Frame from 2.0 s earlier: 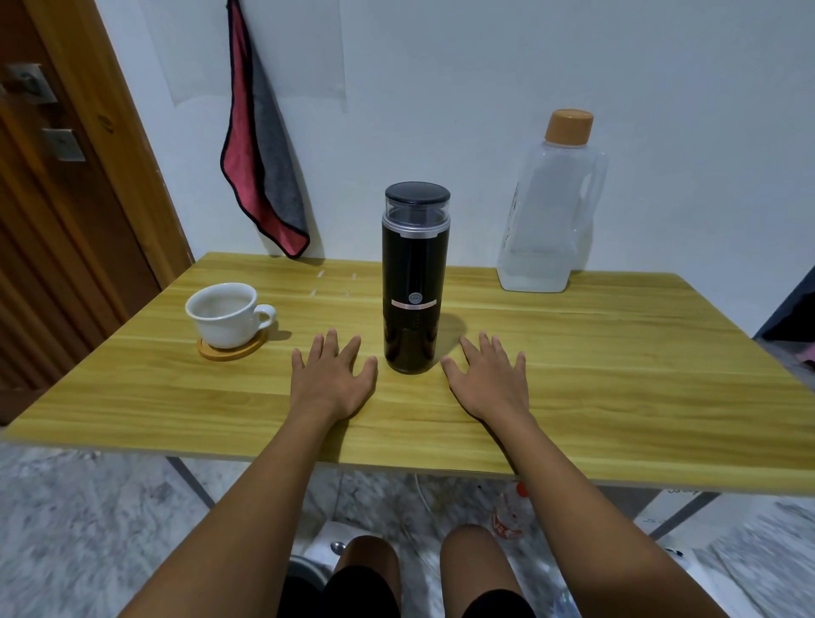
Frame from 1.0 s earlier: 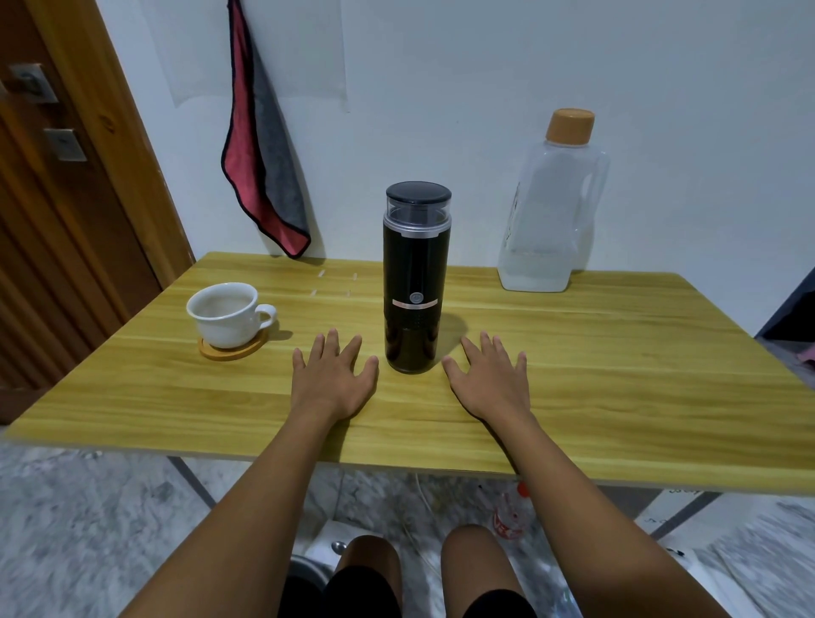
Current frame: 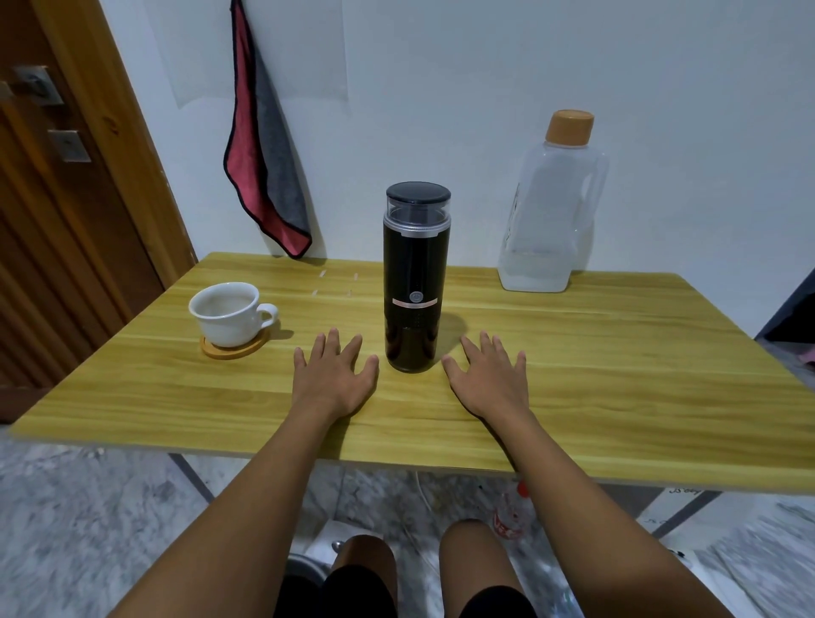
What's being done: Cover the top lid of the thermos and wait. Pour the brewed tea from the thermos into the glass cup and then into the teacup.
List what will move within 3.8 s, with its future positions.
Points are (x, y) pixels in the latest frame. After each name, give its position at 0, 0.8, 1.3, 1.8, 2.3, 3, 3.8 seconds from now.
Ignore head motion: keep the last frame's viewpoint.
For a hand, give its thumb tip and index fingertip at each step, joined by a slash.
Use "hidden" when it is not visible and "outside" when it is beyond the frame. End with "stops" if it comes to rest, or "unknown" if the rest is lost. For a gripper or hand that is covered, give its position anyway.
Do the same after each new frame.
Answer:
left hand: (373, 353)/(358, 329) (373, 354)/(358, 330) (374, 354)/(358, 330) (374, 341)/(358, 329) (416, 260)/(414, 248) (419, 257)/(411, 246) (444, 301)/(421, 269)
right hand: (446, 353)/(465, 332) (445, 353)/(465, 333) (447, 353)/(465, 333) (446, 351)/(464, 333) (423, 300)/(436, 255) (412, 296)/(429, 252) (387, 347)/(415, 303)

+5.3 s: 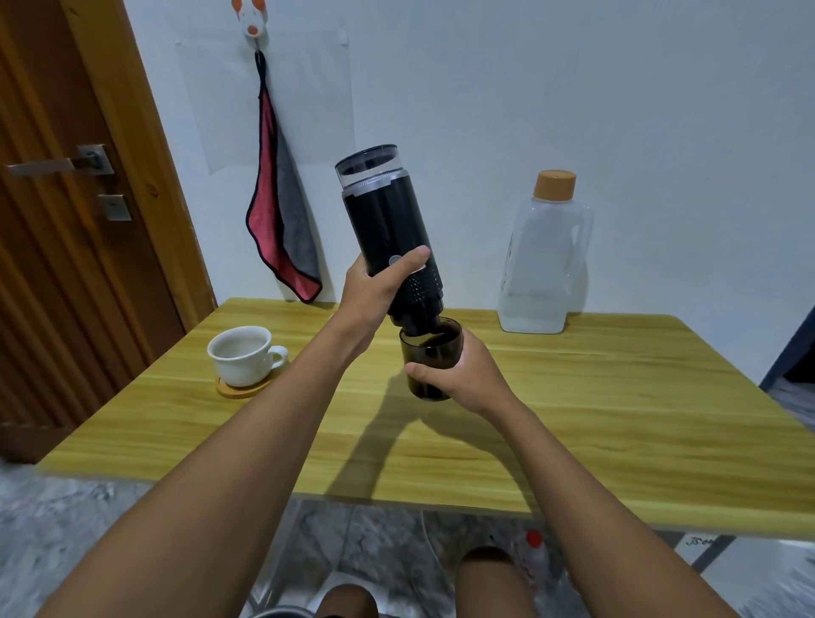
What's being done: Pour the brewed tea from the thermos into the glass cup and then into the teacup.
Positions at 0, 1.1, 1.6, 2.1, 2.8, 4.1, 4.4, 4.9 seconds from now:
black thermos body with clear lid: (386, 223) (364, 260) (380, 314) (381, 320) (386, 312) stops
amber glass cup: (432, 358) (455, 354) (460, 346) (433, 345) (293, 336) (268, 307) (265, 303) (265, 299)
round black filter holder: (418, 317) (383, 335) (385, 379) (384, 382) (387, 376) stops
left hand: (425, 249)/(414, 254) (401, 289)/(376, 268) (406, 346)/(382, 317) (400, 358)/(371, 315) (260, 366)/(200, 335) (262, 371)/(236, 343) stops
right hand: (407, 367)/(423, 331) (430, 363)/(453, 331) (434, 354)/(457, 324) (408, 355)/(436, 316) (262, 351)/(294, 311) (268, 341)/(265, 286) (267, 334)/(261, 279) (273, 330)/(257, 275)

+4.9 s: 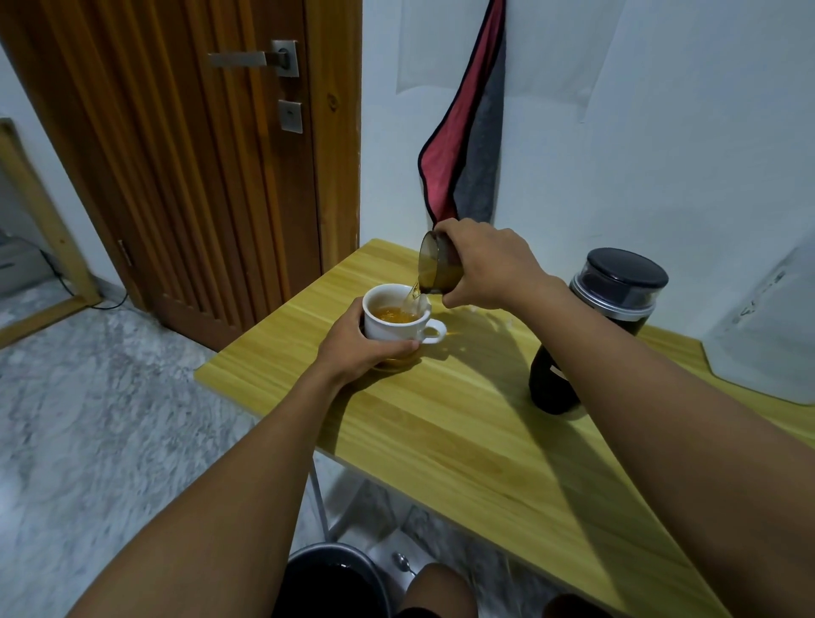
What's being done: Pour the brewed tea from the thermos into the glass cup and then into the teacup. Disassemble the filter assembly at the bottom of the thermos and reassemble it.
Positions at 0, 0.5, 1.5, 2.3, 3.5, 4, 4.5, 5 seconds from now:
black thermos body with clear lid: (602, 322) (602, 322) (602, 322) (602, 322) (589, 324) (589, 318) (627, 228) (607, 216)
amber glass cup: (442, 262) (434, 268) (419, 276) (456, 284) (775, 474) outside stops
round black filter holder: (553, 392) (553, 392) (553, 392) (553, 392) (551, 393) (553, 391) (612, 344) (610, 333)
left hand: (419, 346)/(389, 298) (418, 347)/(388, 298) (420, 345)/(389, 297) (421, 353)/(389, 299) (619, 367)/(573, 308) (622, 360)/(583, 308) (678, 261)/(637, 238) (660, 238)/(620, 222)
right hand: (439, 300)/(436, 229) (437, 303)/(422, 233) (428, 303)/(406, 246) (423, 313)/(452, 248) (620, 413)/(677, 374) (677, 399)/(749, 357) (613, 360)/(611, 335) (591, 352)/(651, 330)

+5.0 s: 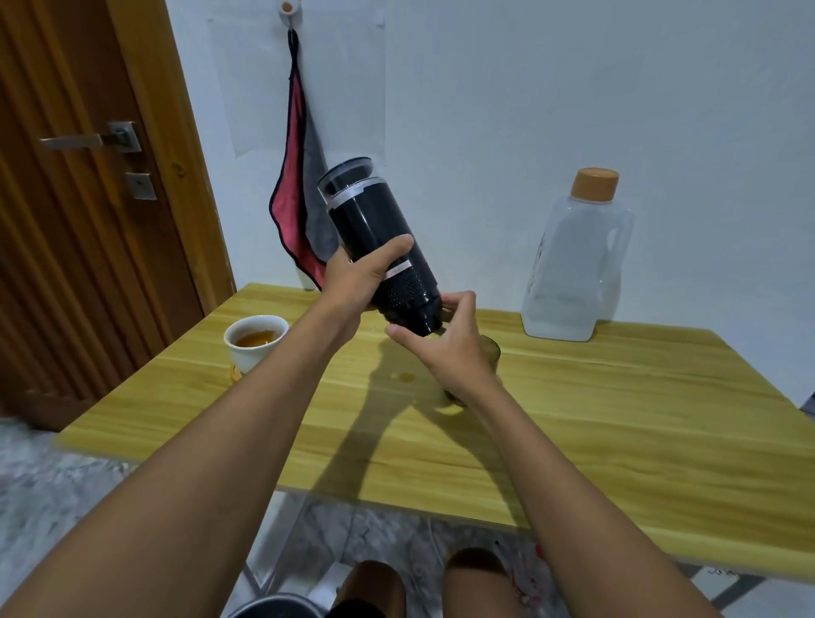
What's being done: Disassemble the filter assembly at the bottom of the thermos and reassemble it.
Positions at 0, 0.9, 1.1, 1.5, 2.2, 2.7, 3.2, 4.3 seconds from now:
black thermos body with clear lid: (373, 231) (388, 224) (381, 224) (385, 228) (361, 273) (373, 336) stops
round black filter holder: (416, 315) (428, 315) (435, 310) (440, 311) (461, 322) (443, 322) (439, 324) (422, 332)
small black filter capsule: hidden hidden hidden hidden (460, 302) (443, 303) (439, 305) (422, 308)
left hand: (407, 240)/(392, 233) (423, 235)/(411, 231) (418, 230)/(407, 229) (422, 230)/(410, 231) (394, 286)/(375, 263) (393, 362)/(378, 324) (391, 368)/(372, 315) (432, 342)/(433, 315)
right hand: (390, 329)/(431, 305) (393, 336)/(413, 299) (407, 324)/(424, 289) (408, 326)/(439, 278) (435, 338)/(462, 300) (419, 336)/(445, 302) (413, 338)/(439, 302) (462, 307)/(452, 288)

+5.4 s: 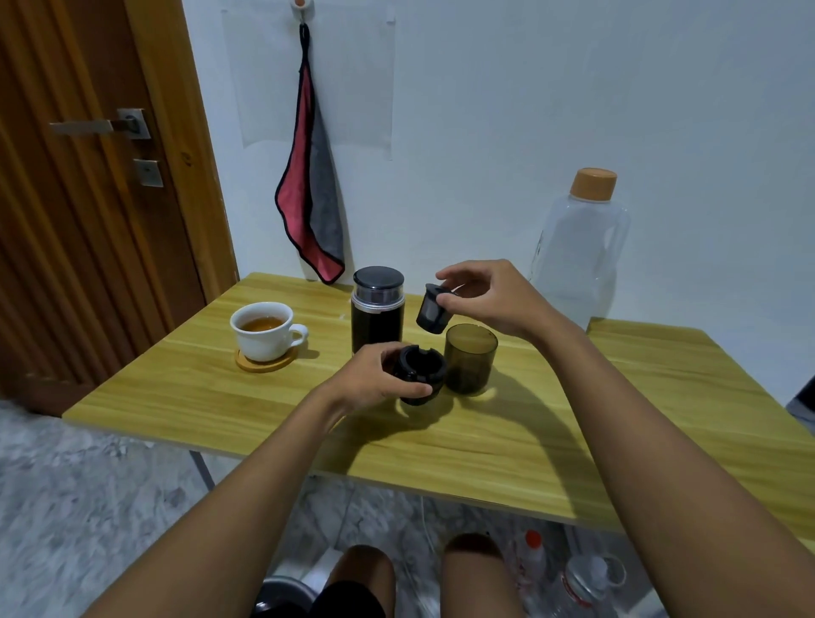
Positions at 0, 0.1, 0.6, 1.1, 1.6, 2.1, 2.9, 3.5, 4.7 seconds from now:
small black filter capsule: (436, 308) (436, 310) (439, 325) (434, 326) (429, 323) (481, 290) (487, 306) stops
left hand: (427, 391)/(427, 358) (426, 401)/(424, 365) (427, 398)/(413, 344) (443, 347)/(446, 324) (444, 345)/(446, 324) (488, 341)/(459, 296) (488, 356)/(463, 315) (490, 357)/(464, 314) (400, 336)/(347, 310)
right hand: (438, 299)/(435, 279) (440, 301)/(436, 281) (442, 328)/(437, 286) (435, 333)/(426, 305) (436, 316)/(424, 312) (478, 286)/(478, 272) (481, 304)/(483, 291) (483, 299)/(483, 288) (392, 401)/(432, 372)

